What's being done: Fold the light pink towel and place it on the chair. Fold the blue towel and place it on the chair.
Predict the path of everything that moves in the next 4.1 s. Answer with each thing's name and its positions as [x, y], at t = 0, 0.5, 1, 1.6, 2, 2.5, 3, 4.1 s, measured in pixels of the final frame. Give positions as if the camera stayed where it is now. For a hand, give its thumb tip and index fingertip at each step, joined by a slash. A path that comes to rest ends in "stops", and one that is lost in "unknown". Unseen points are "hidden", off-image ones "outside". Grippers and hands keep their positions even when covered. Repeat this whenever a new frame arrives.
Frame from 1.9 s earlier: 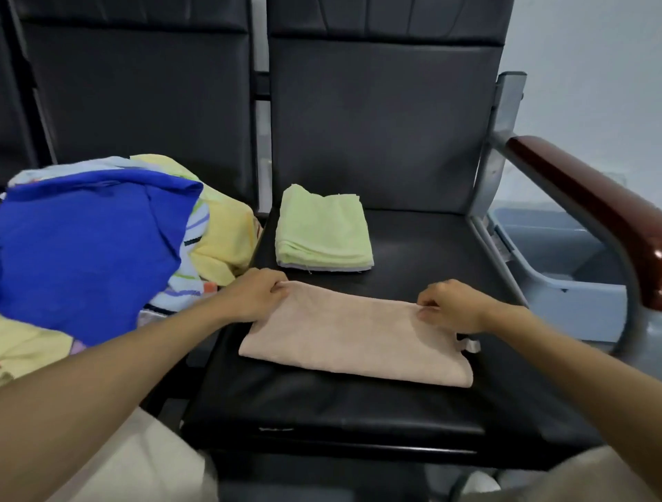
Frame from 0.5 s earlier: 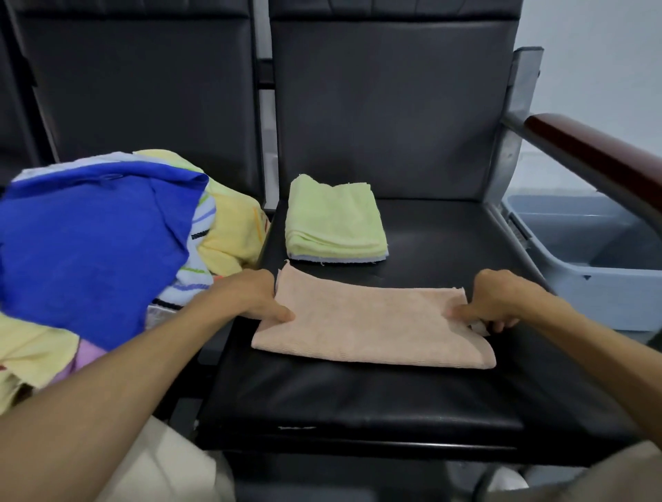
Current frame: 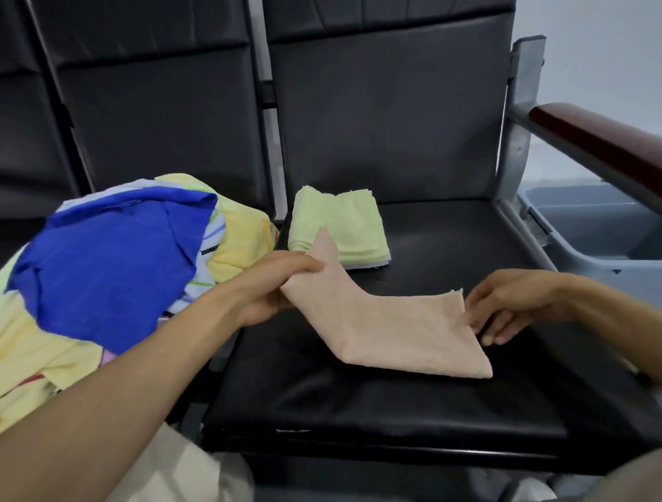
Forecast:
light pink towel: [374, 327] [440, 345] [411, 335] [405, 286] [369, 283] [370, 268] [332, 219] [329, 218]
left hand: [326, 266]/[332, 269] [445, 323]/[442, 317] [378, 320]/[364, 309] [379, 292]/[359, 282] [327, 249]/[330, 252] [346, 278]/[323, 246] [308, 224]/[305, 200] [119, 260]/[124, 251]
right hand: [469, 326]/[465, 325] [463, 321]/[460, 329] [435, 319]/[450, 332] [425, 244]/[417, 249] [410, 250]/[394, 278] [397, 271]/[401, 254] [349, 225]/[370, 198] [180, 251]/[189, 256]

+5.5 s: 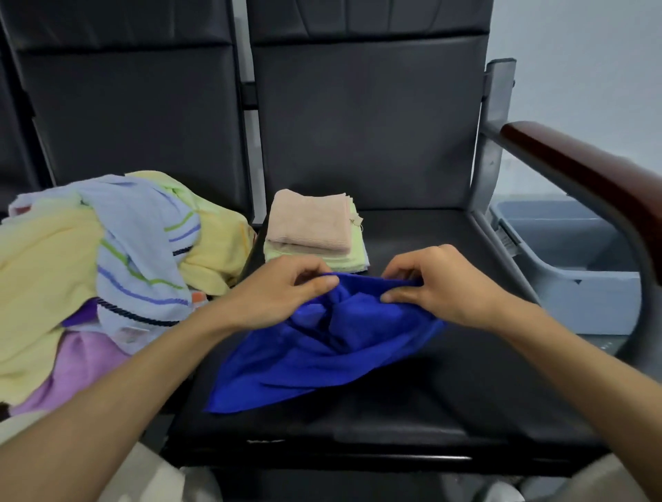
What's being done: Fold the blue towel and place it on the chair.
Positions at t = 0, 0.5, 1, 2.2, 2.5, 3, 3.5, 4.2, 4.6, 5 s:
blue towel: [329, 336] [336, 326] [336, 312] [358, 340] [361, 379] [363, 388] [354, 381] [351, 352] [338, 350] [357, 343]
left hand: [338, 279]/[335, 294] [266, 292]/[255, 285] [237, 265]/[219, 277] [193, 309]/[202, 315] [227, 309]/[236, 317] [287, 345]/[298, 314] [302, 312]/[294, 317] [255, 290]/[249, 297] [250, 323]/[265, 275] [295, 260]/[311, 227]
right hand: [378, 297]/[378, 287] [412, 292]/[426, 289] [444, 264]/[444, 270] [491, 309]/[490, 322] [475, 310]/[469, 321] [438, 329]/[438, 315] [397, 334]/[414, 335] [388, 329]/[378, 307] [363, 377]/[346, 344] [428, 286]/[411, 264]

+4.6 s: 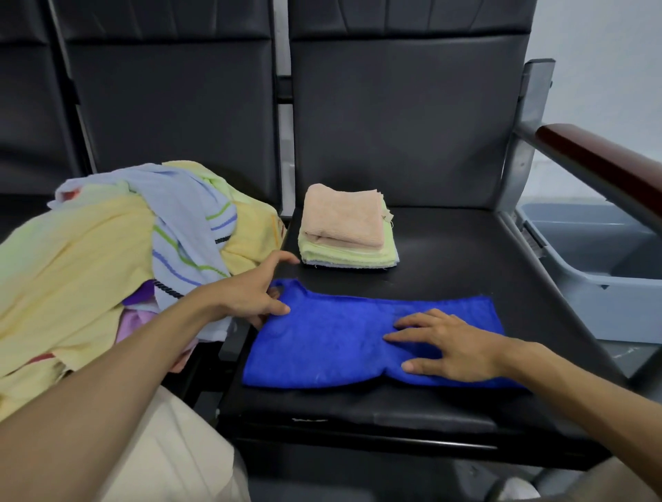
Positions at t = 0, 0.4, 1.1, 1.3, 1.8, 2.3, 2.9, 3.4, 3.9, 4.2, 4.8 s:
blue towel: [367, 342] [410, 337] [473, 348] [464, 347] [461, 338] [443, 340] [444, 339] [438, 339] [428, 338] [425, 335] [425, 329]
left hand: [290, 310]/[303, 266] [338, 253]/[355, 222] [441, 296]/[459, 284] [393, 332]/[391, 327] [409, 353]/[410, 344] [415, 348]/[390, 352] [376, 338]/[392, 324] [407, 335]/[388, 348] [383, 303]/[369, 294] [363, 287]/[355, 283] [380, 297]/[369, 305]
right hand: [399, 367]/[379, 336] [463, 284]/[446, 261] [510, 315]/[524, 328] [493, 331]/[532, 354] [502, 316]/[509, 327] [447, 382]/[452, 342] [472, 294]/[448, 296] [473, 319]/[506, 335] [452, 352]/[491, 340] [453, 356]/[488, 340] [452, 327]/[461, 316]

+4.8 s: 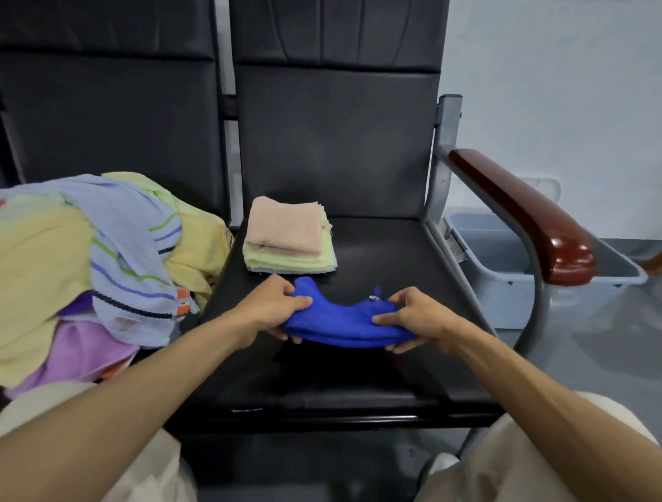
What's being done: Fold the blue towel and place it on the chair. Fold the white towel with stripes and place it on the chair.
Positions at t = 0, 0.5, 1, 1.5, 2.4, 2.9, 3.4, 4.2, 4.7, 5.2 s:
blue towel: [343, 321] [287, 142] [282, 216] stops
white towel with stripes: [129, 248] [129, 248] [129, 248] [102, 236] [93, 213] [125, 270] [141, 273] [280, 329] [278, 327] [288, 300]
left hand: [312, 297]/[303, 305] [248, 135]/[259, 129] [261, 229]/[261, 215] [130, 245]/[145, 237] [83, 204]/[100, 206] [106, 223]/[91, 212] [144, 183]/[163, 196] [301, 263]/[296, 262] [287, 254]/[290, 264] [207, 233]/[211, 238]
right hand: [373, 320]/[381, 311] [333, 140]/[327, 134] [321, 238]/[321, 227] [195, 240]/[197, 231] [131, 165]/[117, 170] [144, 220]/[156, 226] [201, 188]/[186, 190] [336, 276]/[317, 278] [331, 275]/[322, 263] [370, 251]/[378, 262]

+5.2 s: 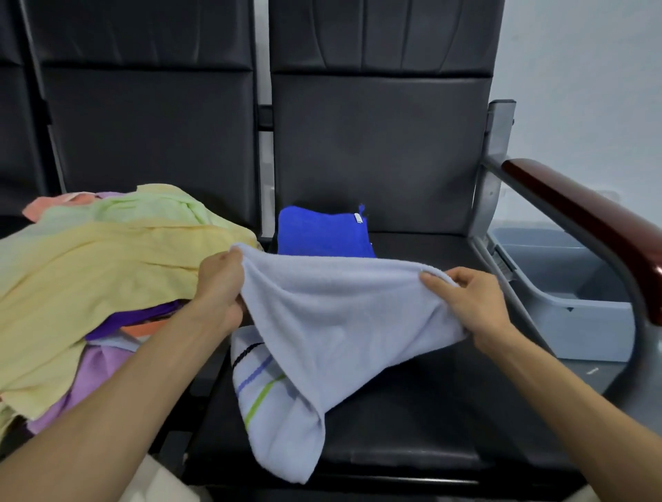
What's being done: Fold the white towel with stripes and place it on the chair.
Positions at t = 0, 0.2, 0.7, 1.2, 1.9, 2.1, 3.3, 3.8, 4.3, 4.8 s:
white towel with stripes: [331, 331] [331, 329] [361, 211] [373, 258] [377, 253] [387, 270] [367, 255] [377, 271] [370, 302] [364, 340]
left hand: [242, 251]/[245, 255] [259, 261]/[266, 268] [205, 69]/[222, 69] [229, 29]/outside outside/[213, 18] [172, 56]/[194, 27] [171, 52]/[173, 59] [156, 25]/[167, 48] [260, 216]/[265, 222] [264, 327]/[265, 329]
right hand: [422, 275]/[431, 287] [424, 266]/[420, 261] [533, 50]/[529, 54] [575, 31]/outside [600, 34]/[593, 50] [617, 87]/[592, 63] [575, 80]/[567, 94] [594, 38]/[629, 45] [479, 227]/[477, 226] [481, 340]/[474, 328]

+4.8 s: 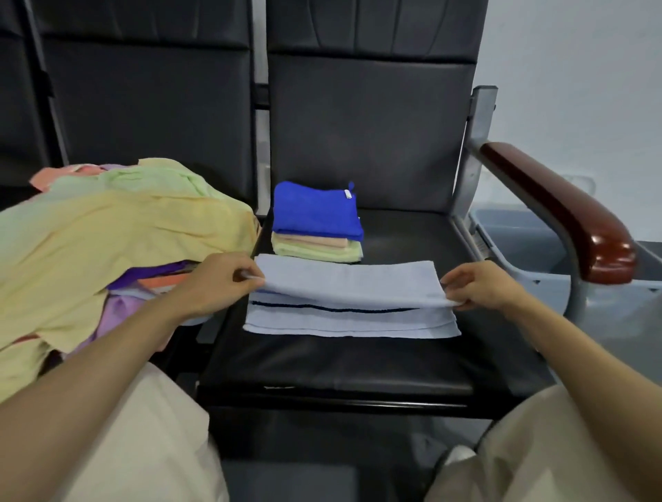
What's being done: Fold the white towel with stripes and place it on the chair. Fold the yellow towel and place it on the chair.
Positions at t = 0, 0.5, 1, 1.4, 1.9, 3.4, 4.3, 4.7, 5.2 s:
white towel with stripes: [350, 295] [347, 299] [350, 308] [362, 314] [409, 318] [331, 229] [319, 206] [329, 205] [329, 205]
left hand: [263, 282]/[264, 283] [271, 293]/[267, 309] [269, 301]/[250, 304] [304, 264]/[293, 266] [424, 259]/[417, 281] [302, 252]/[323, 258] [286, 199]/[288, 196] [196, 209]/[202, 196] [110, 212]/[111, 217]
right hand: [450, 297]/[444, 288] [446, 314]/[449, 302] [432, 314]/[440, 310] [426, 307]/[431, 314] [443, 299]/[443, 293] [360, 183]/[347, 184] [345, 200]/[350, 192] [269, 203]/[278, 181] [175, 232]/[175, 238]

